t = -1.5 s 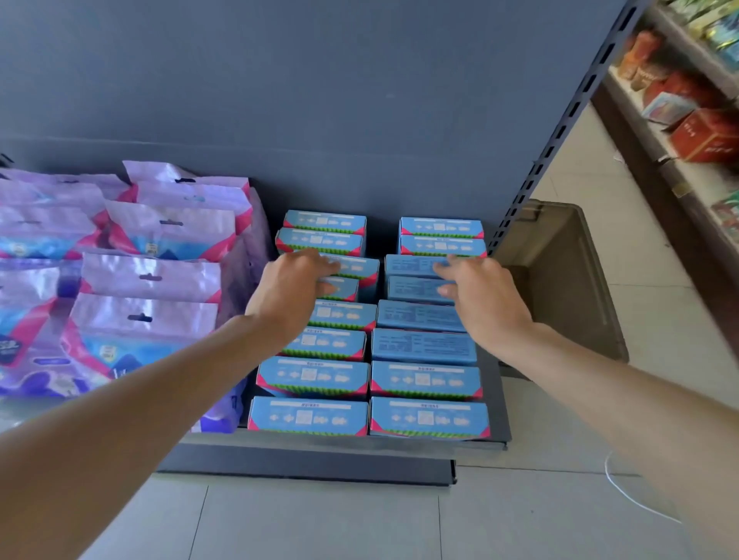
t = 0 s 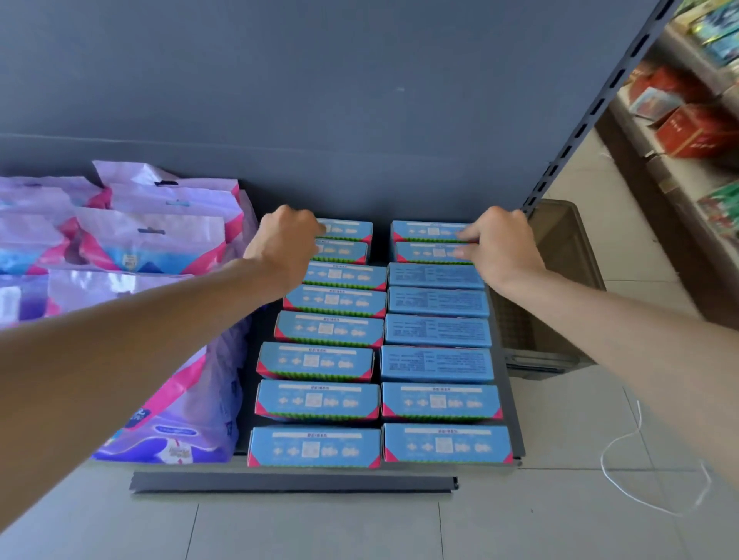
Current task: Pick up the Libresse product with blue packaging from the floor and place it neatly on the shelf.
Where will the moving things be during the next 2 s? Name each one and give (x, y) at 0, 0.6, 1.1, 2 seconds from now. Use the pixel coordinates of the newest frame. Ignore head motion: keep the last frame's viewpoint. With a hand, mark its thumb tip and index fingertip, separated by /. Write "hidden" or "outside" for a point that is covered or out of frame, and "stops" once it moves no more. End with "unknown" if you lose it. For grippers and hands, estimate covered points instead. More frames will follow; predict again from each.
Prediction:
blue Libresse box: (432, 231) (416, 229) stops
blue Libresse box: (435, 252) (413, 251) stops
left hand: (306, 237)/(318, 228) (324, 247)/(327, 246) (310, 250)/(335, 231) (307, 260)/(343, 234)
right hand: (453, 247)/(461, 230) (441, 246)/(434, 238) (430, 252)/(438, 245) (449, 259)/(451, 272)

